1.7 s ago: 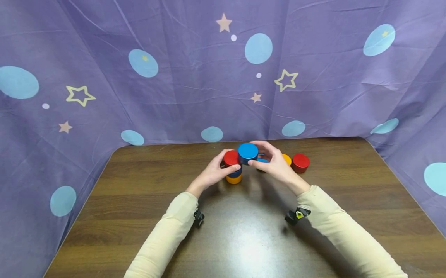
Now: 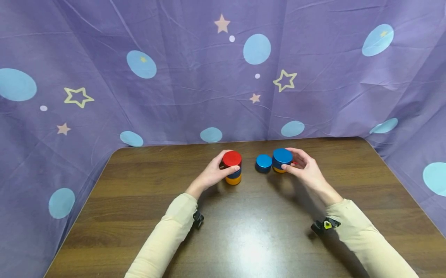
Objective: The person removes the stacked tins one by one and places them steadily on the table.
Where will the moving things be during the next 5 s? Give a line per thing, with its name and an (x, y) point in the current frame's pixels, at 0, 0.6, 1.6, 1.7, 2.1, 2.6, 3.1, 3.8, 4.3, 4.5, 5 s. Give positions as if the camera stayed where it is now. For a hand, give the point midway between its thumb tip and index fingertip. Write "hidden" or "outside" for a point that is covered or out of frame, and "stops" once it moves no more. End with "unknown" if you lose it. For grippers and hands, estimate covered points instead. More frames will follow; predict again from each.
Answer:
round blue tin: (282, 158) (295, 152) (312, 152) (313, 152) (317, 154) (320, 156) (320, 160) stops
right hand: (279, 157) (293, 152) (308, 151) (309, 152) (313, 154) (316, 156) (316, 160) (315, 163) (315, 164) (316, 163) (319, 152)

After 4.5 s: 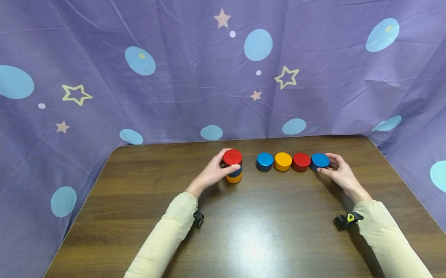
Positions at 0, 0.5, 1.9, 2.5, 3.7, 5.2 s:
round red tin: (233, 158) (233, 158) (233, 158) (233, 158) (233, 158) (245, 158)
right hand: (318, 161) (321, 150) (280, 156) (255, 159) (230, 156) (240, 157)

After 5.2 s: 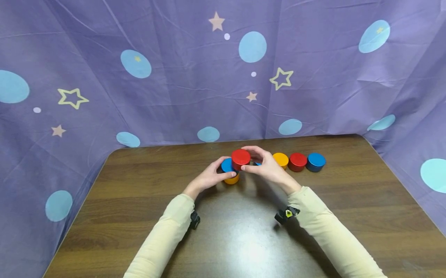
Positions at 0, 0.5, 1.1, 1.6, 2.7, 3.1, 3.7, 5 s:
round red tin: (241, 159) (252, 161) (264, 162) (279, 163) (315, 153) (326, 153) (334, 152) (334, 161)
right hand: (237, 158) (247, 160) (261, 161) (274, 161) (312, 152) (322, 152) (332, 152) (331, 160)

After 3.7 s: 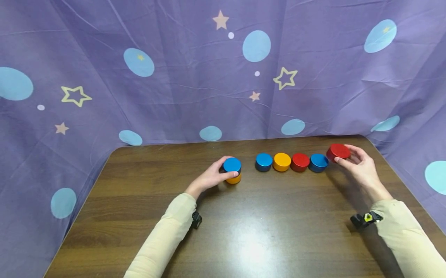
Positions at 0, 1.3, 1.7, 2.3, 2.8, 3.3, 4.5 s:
round red tin: (338, 153) (337, 162) stops
right hand: (335, 152) (334, 161) (334, 156) (331, 155) (303, 160) (276, 170) (240, 166)

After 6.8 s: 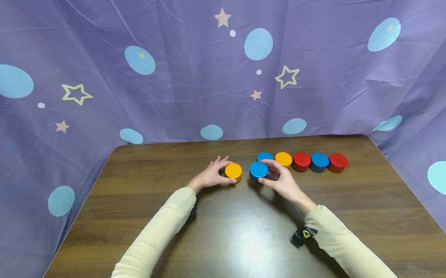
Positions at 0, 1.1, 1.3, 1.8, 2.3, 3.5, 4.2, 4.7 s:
round blue tin: (259, 171) (282, 174) (285, 175) stops
round yellow tin: (233, 172) (233, 172) (233, 172) (233, 172) (233, 172) (238, 173) (253, 175) (264, 177)
right hand: (255, 170) (279, 172) (282, 174) (284, 175) (285, 175) (304, 178) (304, 184) (306, 182)

